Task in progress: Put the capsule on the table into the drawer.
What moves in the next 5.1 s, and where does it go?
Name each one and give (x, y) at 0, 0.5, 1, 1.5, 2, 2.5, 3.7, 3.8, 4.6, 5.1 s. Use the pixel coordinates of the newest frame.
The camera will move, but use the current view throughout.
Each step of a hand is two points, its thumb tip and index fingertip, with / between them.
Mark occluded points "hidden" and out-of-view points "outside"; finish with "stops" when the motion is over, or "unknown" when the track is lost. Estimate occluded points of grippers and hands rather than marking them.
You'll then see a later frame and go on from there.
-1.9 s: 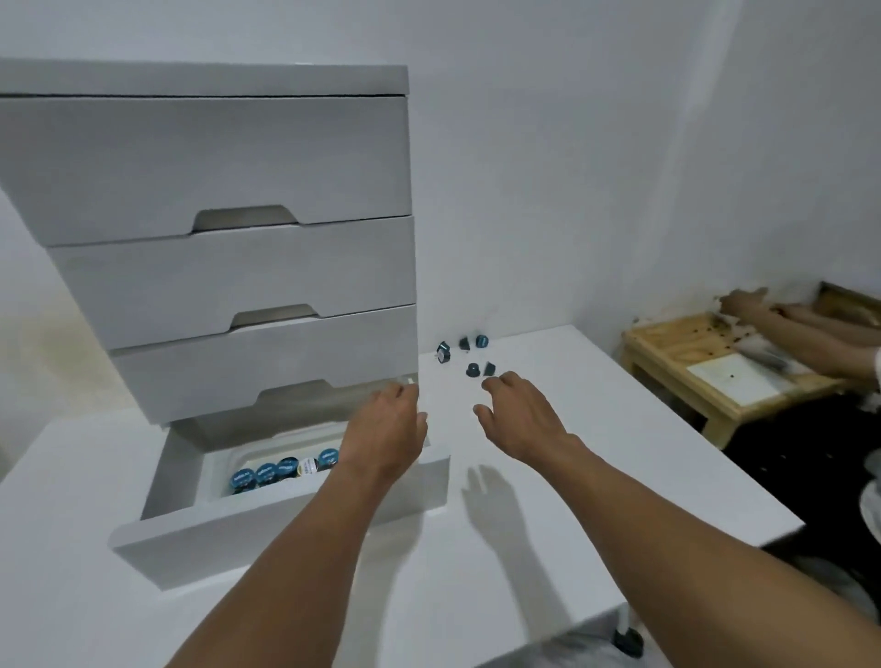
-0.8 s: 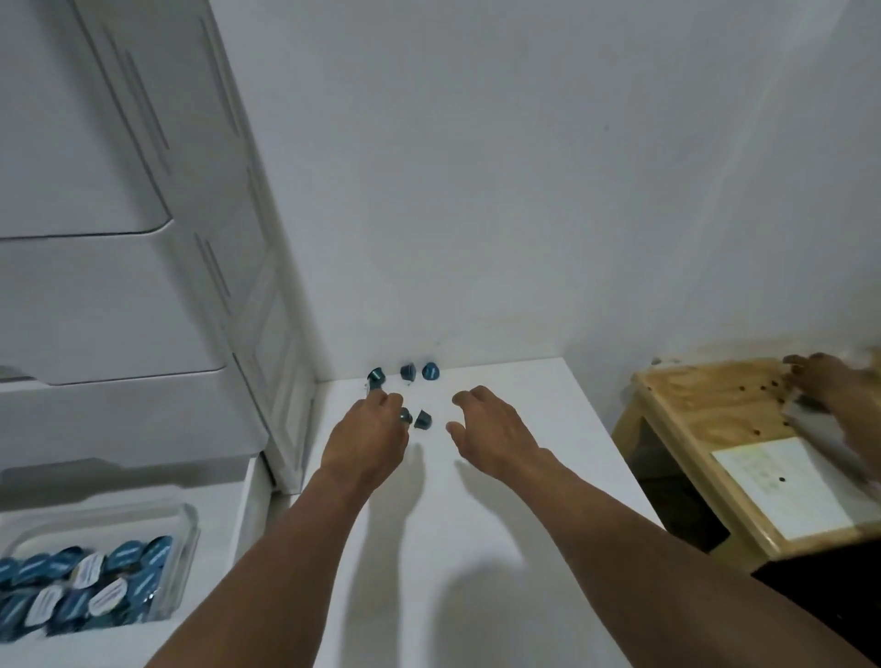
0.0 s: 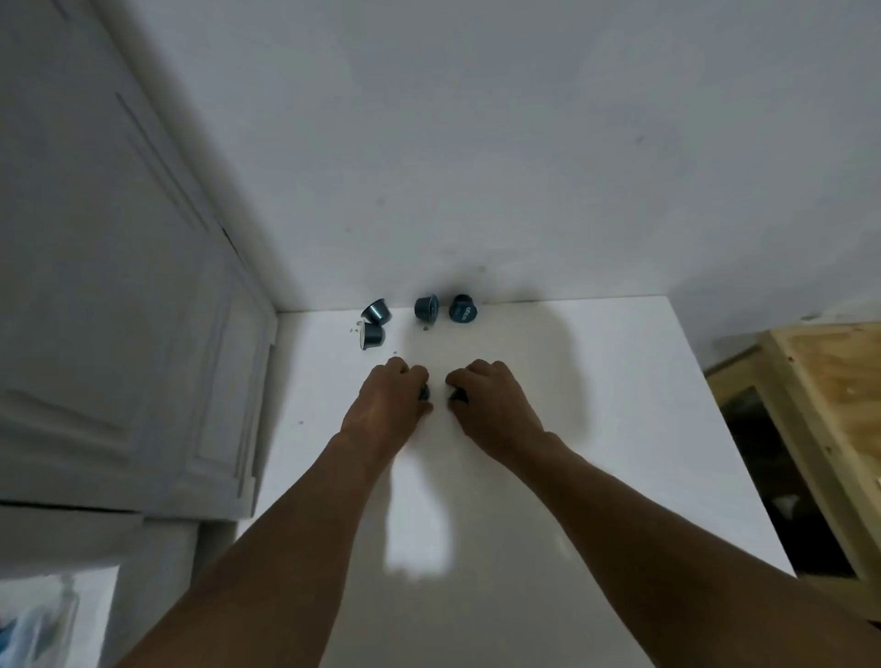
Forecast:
blue coffee capsule with white lid: (424, 394) (436, 439) outside hidden hidden hidden outside outside outside outside
blue coffee capsule with white lid: (457, 395) (494, 444) outside hidden hidden hidden outside outside outside outside
left hand: (428, 397)/(420, 377) (432, 447)/(429, 433) outside unknown
right hand: (453, 390)/(447, 377) (505, 446)/(495, 434) outside unknown

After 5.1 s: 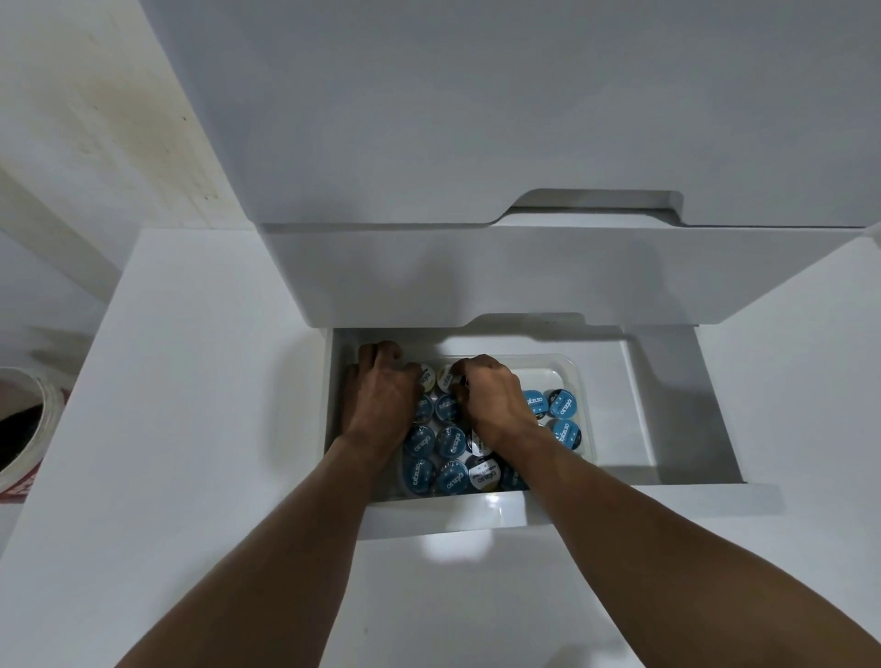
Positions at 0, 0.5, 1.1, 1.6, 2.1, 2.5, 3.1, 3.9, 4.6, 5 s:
blue coffee capsule with white lid: (670, 252) (670, 252) (670, 252) (670, 252) (670, 252) (670, 252) (670, 252) (670, 252) (659, 256) (679, 285)
blue coffee capsule with white lid: (674, 236) (674, 236) (674, 236) (674, 236) (674, 236) (674, 236) (674, 236) (674, 236) (668, 239) (705, 280)
left hand: (412, 382)/(414, 377) (411, 383)/(416, 370) (451, 427)/(432, 393) (605, 579)/(575, 521) outside/(864, 593) outside outside (733, 270)/(723, 252) (674, 256)/(664, 248) (700, 283)/(684, 274)
right hand: (461, 386)/(459, 375) (461, 377)/(458, 380) (502, 412)/(505, 382) (684, 581)/(675, 535) outside outside outside (785, 276)/(775, 263) (674, 239)/(667, 234) (704, 280)/(702, 269)

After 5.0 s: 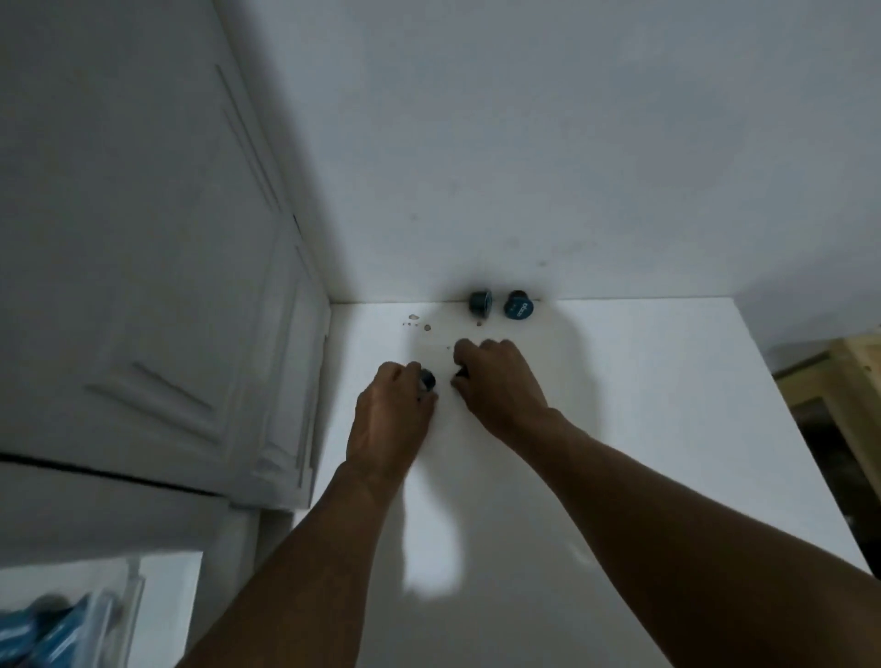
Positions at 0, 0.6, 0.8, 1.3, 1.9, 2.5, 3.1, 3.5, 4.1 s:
blue coffee capsule with white lid: (427, 379) (489, 488) outside hidden hidden outside outside outside outside
blue coffee capsule with white lid: (463, 372) (597, 488) outside hidden hidden outside outside outside outside
left hand: (430, 385)/(420, 367) (493, 549)/(496, 442) unknown
right hand: (451, 375)/(456, 356) (627, 517)/(622, 491) outside unknown

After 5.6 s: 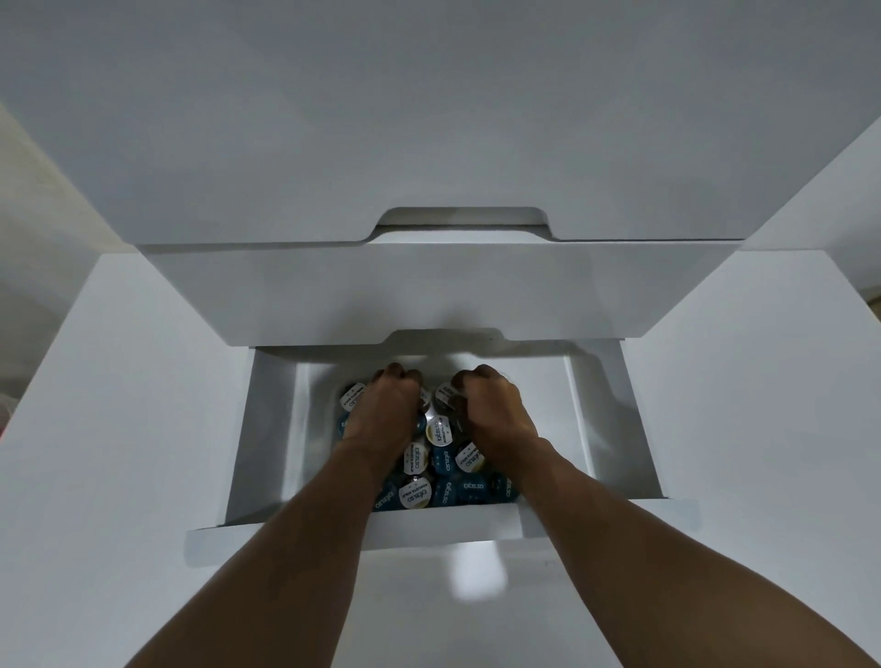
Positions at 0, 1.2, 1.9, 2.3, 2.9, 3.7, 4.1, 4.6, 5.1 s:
blue coffee capsule: (655, 252) (655, 252) (655, 252) (655, 252) (655, 249) (710, 275) (746, 292) outside outside
blue coffee capsule: (686, 254) (686, 254) (686, 254) (686, 254) (684, 254) (714, 272) (799, 284) outside outside
left hand: (408, 400)/(418, 379) (813, 559)/(780, 487) outside (766, 290)/(754, 267) (690, 255)/(675, 250) (686, 278)/(681, 275) (757, 292)/(749, 277) outside outside
right hand: (459, 394)/(457, 391) outside outside (815, 297)/(804, 281) (691, 259)/(683, 247) (728, 276)/(721, 268) (826, 290)/(802, 280) outside outside

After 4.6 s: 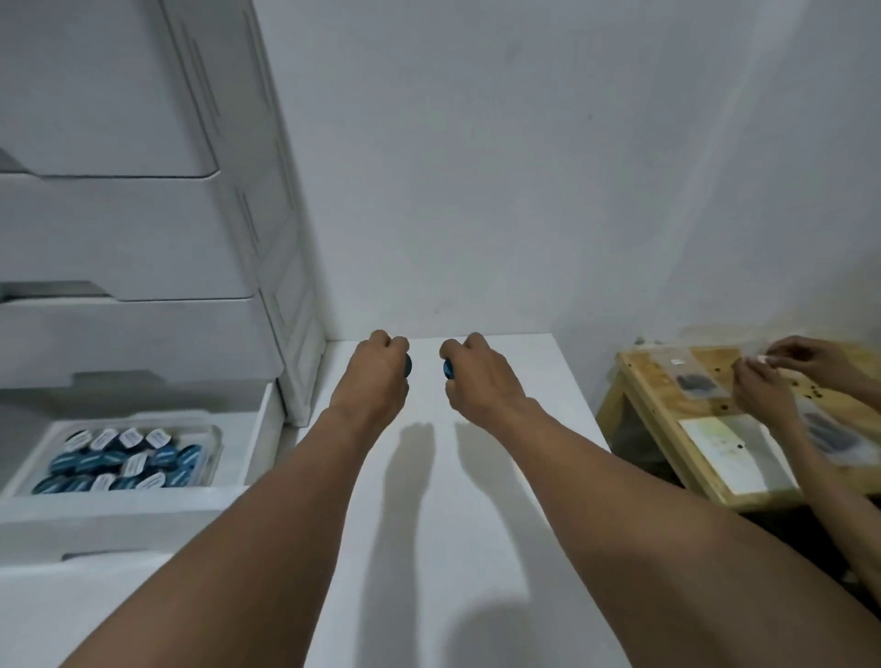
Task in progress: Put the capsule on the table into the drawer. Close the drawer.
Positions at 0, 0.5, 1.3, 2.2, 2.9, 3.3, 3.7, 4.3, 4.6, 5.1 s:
blue coffee capsule: (407, 365) (208, 385) outside (140, 431) (163, 425) (174, 434) (169, 434) (151, 432) stops
blue coffee capsule: (447, 368) (249, 388) (55, 437) (180, 431) (187, 427) (190, 433) (188, 430) (175, 431) stops
white plastic drawer: (110, 530) (110, 530) (110, 530) (110, 530) (110, 530) (110, 530) (110, 530) (110, 530) (110, 530) (133, 516)
left hand: (388, 374)/(399, 359) (164, 402)/(188, 371) outside (134, 438)/(142, 409) (157, 436)/(169, 409) (162, 447)/(180, 418) (167, 444)/(174, 420) (146, 436)/(157, 420) (89, 450)/(99, 438) outside
right hand: (467, 374)/(453, 364) (266, 399)/(250, 382) (64, 445)/(51, 429) (177, 434)/(180, 422) (184, 437)/(192, 418) (188, 436)/(197, 419) (186, 434)/(197, 427) (183, 431)/(193, 437) (150, 444)/(167, 440) (86, 502)/(110, 500)

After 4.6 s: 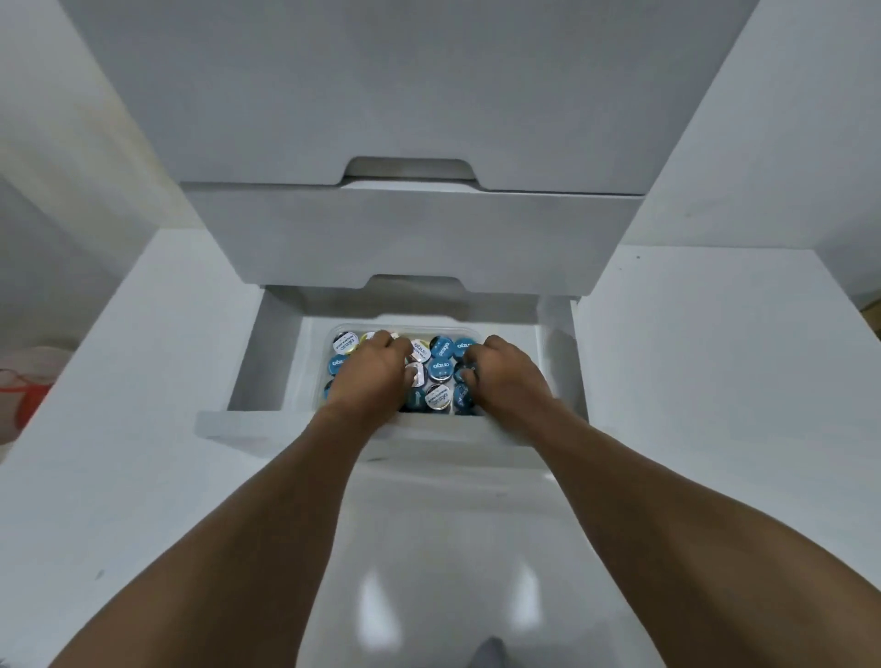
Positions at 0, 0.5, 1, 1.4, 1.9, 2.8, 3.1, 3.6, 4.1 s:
white plastic drawer: (420, 438) (408, 440) (402, 441) (402, 445) (407, 387) (412, 328) (404, 325) (401, 314) (403, 317)
left hand: (407, 364)/(405, 350) (361, 440)/(359, 422) (324, 460)/(334, 431) (327, 445)/(331, 432) (345, 382)/(347, 366) (354, 311)/(357, 303) (361, 305)/(322, 243) (361, 286)/(319, 241) (360, 290)/(322, 240)
right hand: (468, 363)/(471, 358) (461, 430)/(466, 426) (466, 462)/(467, 437) (471, 448)/(467, 446) (473, 377)/(471, 373) (475, 310)/(471, 297) (456, 318)/(486, 255) (453, 296)/(490, 254) (459, 302)/(490, 256)

